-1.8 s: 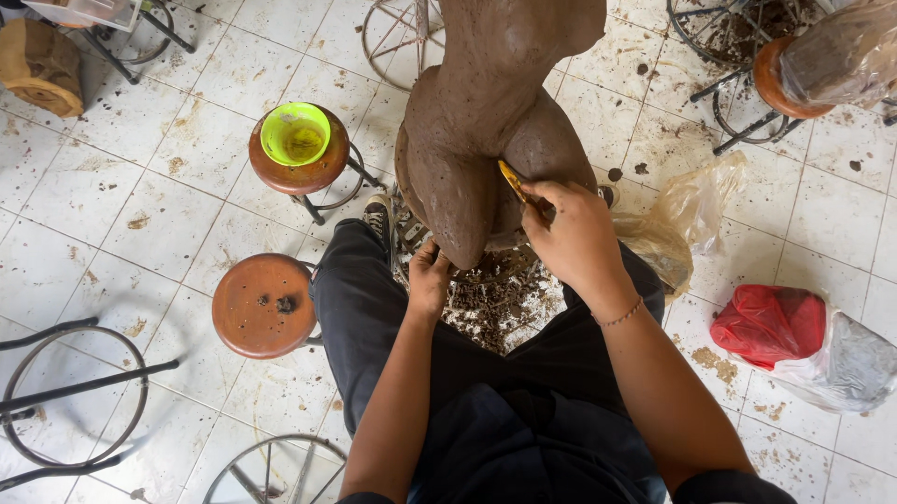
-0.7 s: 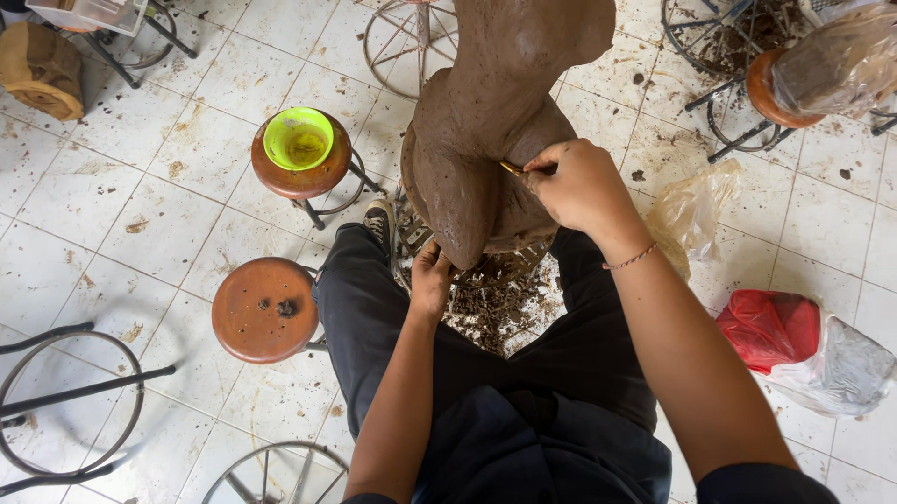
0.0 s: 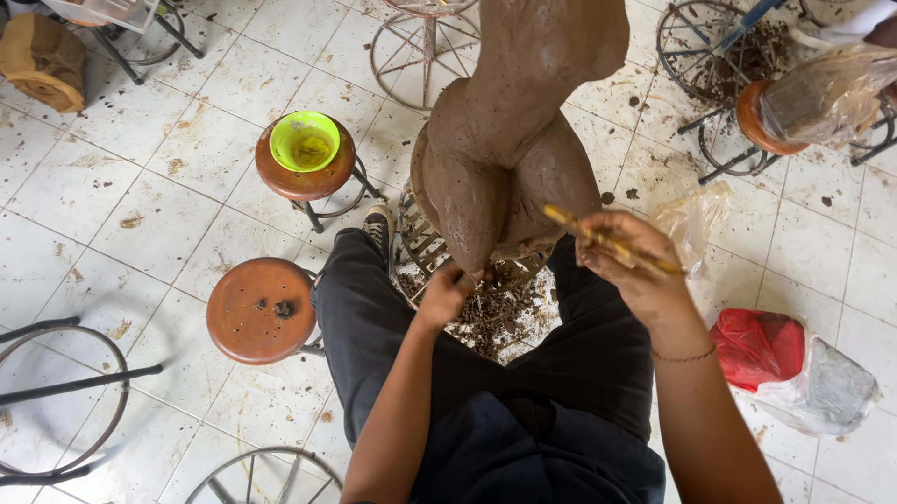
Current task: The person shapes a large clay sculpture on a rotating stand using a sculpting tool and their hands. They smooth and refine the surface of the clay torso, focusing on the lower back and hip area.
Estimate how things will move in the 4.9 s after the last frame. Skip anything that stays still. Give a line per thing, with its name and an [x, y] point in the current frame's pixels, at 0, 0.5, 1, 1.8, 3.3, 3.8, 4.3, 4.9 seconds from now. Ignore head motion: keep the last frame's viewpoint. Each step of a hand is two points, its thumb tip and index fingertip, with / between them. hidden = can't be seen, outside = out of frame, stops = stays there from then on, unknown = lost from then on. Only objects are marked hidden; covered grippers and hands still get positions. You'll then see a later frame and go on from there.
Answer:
brown clay torso sculpture: [516, 109] [512, 107] [518, 115] [520, 105] [525, 92] [522, 85] [523, 81] [528, 86]
yellow sculpting tool: [610, 241] [605, 236] [551, 163] [559, 147] [543, 152] [543, 155] [547, 153] [577, 134]
left hand: [483, 268]/[489, 273] [521, 304]/[505, 324] [474, 263]/[492, 271] [470, 259]/[486, 258] [451, 250]/[457, 246] [449, 247]/[454, 239] [448, 249]/[450, 238] [451, 247]/[456, 246]
right hand: [584, 254]/[582, 225] [591, 238]/[579, 259] [533, 168]/[535, 163] [545, 163]/[539, 158] [532, 156]/[527, 152] [532, 163]/[526, 156] [531, 166]/[527, 158] [559, 138]/[557, 144]

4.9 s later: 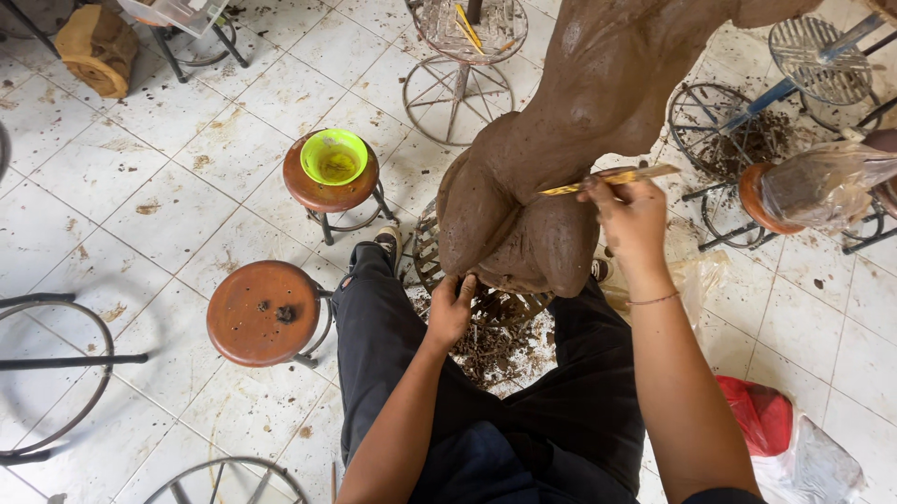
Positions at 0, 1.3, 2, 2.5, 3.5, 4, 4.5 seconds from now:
brown clay torso sculpture: [568, 133] [565, 128] [565, 127] [567, 128] [552, 148] [558, 145] [567, 132]
yellow sculpting tool: [607, 181] [605, 207] [607, 204] [632, 223] [591, 208] [591, 200] [582, 191]
left hand: [470, 271]/[474, 271] [470, 273]/[473, 268] [473, 272]/[481, 268] [482, 273]/[485, 302] [485, 286]/[485, 293] [481, 280]/[490, 282] [454, 268]/[472, 274]
right hand: [590, 182]/[587, 187] [592, 211]/[584, 199] [595, 209]/[585, 196] [608, 235]/[610, 224] [581, 210]/[578, 207] [586, 201]/[580, 198] [564, 194]/[563, 186]

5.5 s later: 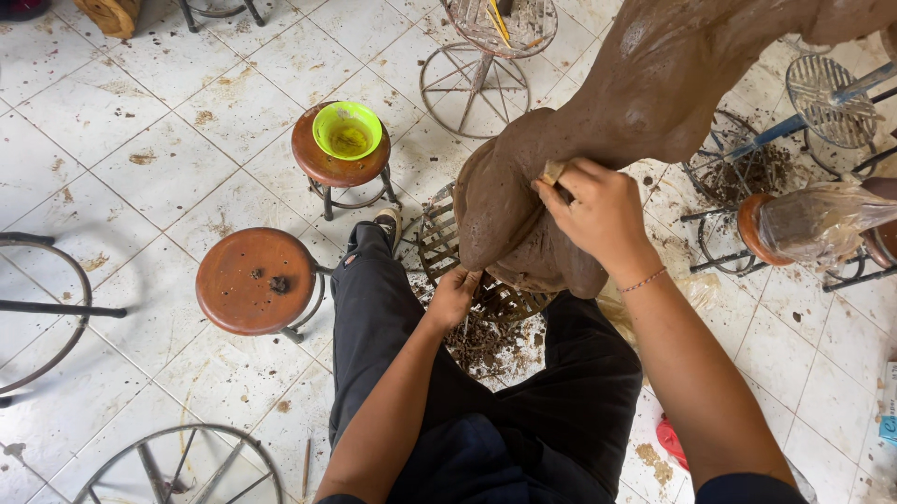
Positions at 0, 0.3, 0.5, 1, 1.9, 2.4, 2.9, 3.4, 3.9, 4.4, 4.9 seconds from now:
yellow sculpting tool: [552, 174] [572, 187] [568, 188] [590, 199] [585, 198] [600, 189] [587, 194] stops
right hand: [543, 182]/[546, 182] [564, 192]/[562, 189] [558, 200]/[567, 194] [584, 205]/[584, 203] [573, 203]/[575, 201] [591, 196]/[589, 194] [578, 197]/[578, 195] stops

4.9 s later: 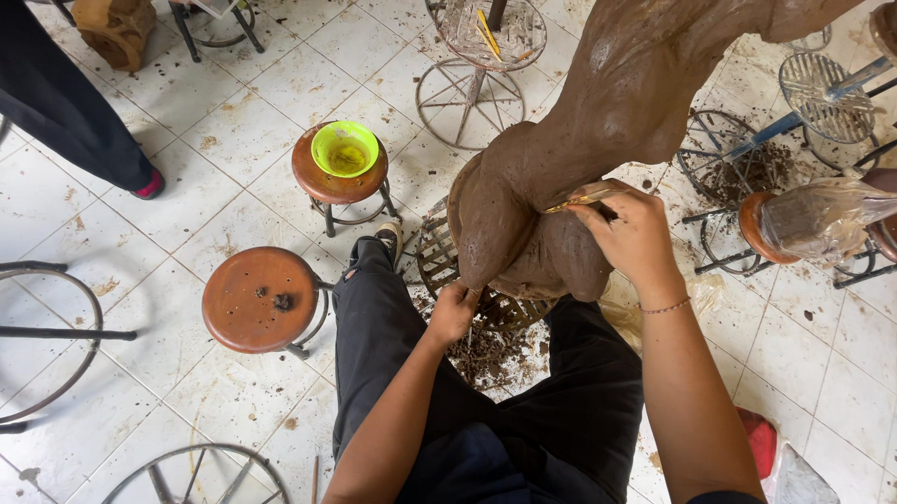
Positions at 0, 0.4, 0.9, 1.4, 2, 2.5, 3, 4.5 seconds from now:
brown clay torso sculpture: [586, 136] [581, 135] [580, 140] [576, 141] [580, 128] [580, 128] [609, 123] [573, 125]
yellow sculpting tool: [579, 200] [570, 201] [576, 209] [607, 210] [558, 328] [690, 314] [730, 302] [763, 406]
left hand: [474, 282]/[478, 303] [475, 282]/[480, 303] [476, 285]/[480, 306] [471, 286]/[480, 307] [524, 325]/[534, 336] [534, 320]/[534, 319] [496, 290]/[499, 302] [453, 247]/[465, 252]
right hand: [571, 204]/[572, 203] [560, 204]/[563, 201] [570, 210]/[569, 208] [598, 209]/[597, 200] [555, 332]/[556, 323] [688, 309]/[682, 313] [724, 288]/[712, 283] [745, 368]/[762, 370]

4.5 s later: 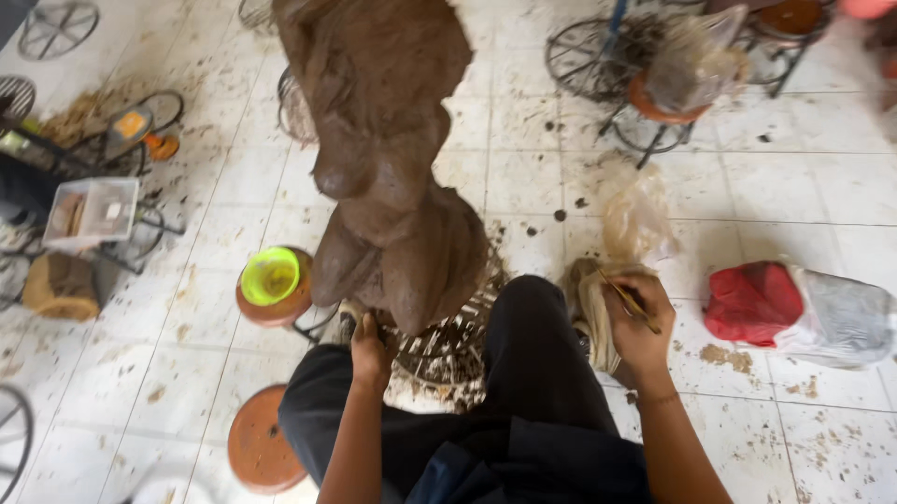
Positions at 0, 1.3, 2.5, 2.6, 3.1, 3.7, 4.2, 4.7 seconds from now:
brown clay torso sculpture: [385, 168] [386, 177] [395, 163] [396, 163] [399, 167] [399, 167] [404, 174] [403, 173]
yellow sculpting tool: [634, 307] [442, 233] [433, 305] [464, 296] [485, 310] [496, 254] [496, 251] [460, 258]
left hand: [365, 319]/[380, 314] [395, 319]/[409, 325] [398, 325]/[408, 320] [388, 322]/[396, 315] [439, 357]/[442, 363] [398, 354]/[408, 360] [404, 330]/[415, 325] [406, 332]/[417, 330]
right hand: [606, 282]/[613, 279] [437, 228]/[436, 226] [420, 300]/[419, 303] [444, 299]/[445, 295] [469, 325]/[469, 318] [480, 255]/[471, 249] [484, 253]/[481, 245] [455, 254]/[448, 249]

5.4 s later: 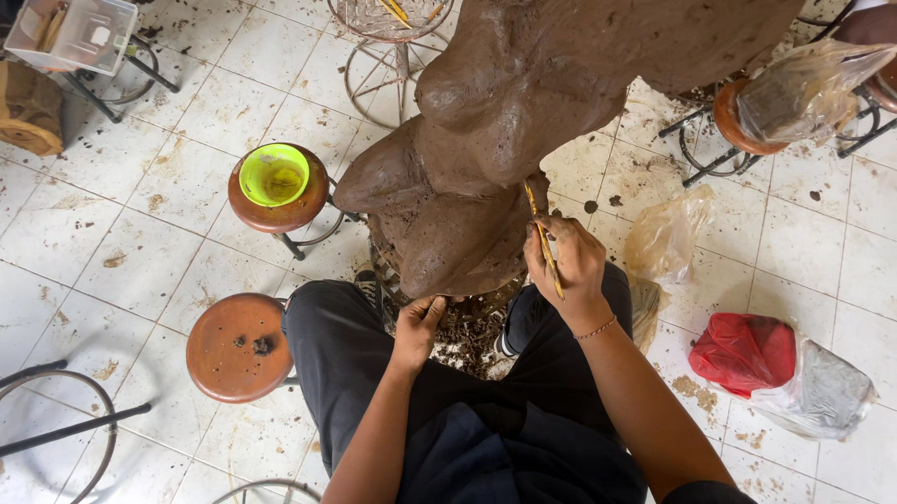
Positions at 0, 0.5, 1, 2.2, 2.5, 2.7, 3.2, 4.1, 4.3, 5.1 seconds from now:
brown clay torso sculpture: [498, 129] [492, 129] [497, 128] [497, 123] [496, 126] [497, 124] [502, 119] [511, 100] stops
yellow sculpting tool: [544, 241] [527, 247] [522, 243] [528, 218] [535, 228] [533, 217] [531, 225] [526, 218] [527, 213] [508, 224]
left hand: [444, 297]/[448, 323] [444, 295]/[448, 324] [442, 292]/[449, 322] [442, 292]/[449, 321] [434, 291]/[445, 317] [437, 290]/[449, 310] [438, 291]/[449, 314] [441, 297]/[454, 303] [442, 297]/[452, 302] [459, 305]/[463, 300]
right hand: [537, 227]/[540, 223] [524, 235]/[526, 240] [534, 241]/[522, 233] [530, 224]/[529, 211] [538, 236]/[538, 214] [533, 223]/[533, 199] [535, 236]/[536, 214] [525, 229]/[530, 221] [518, 225]/[525, 216] [507, 245]/[510, 225]

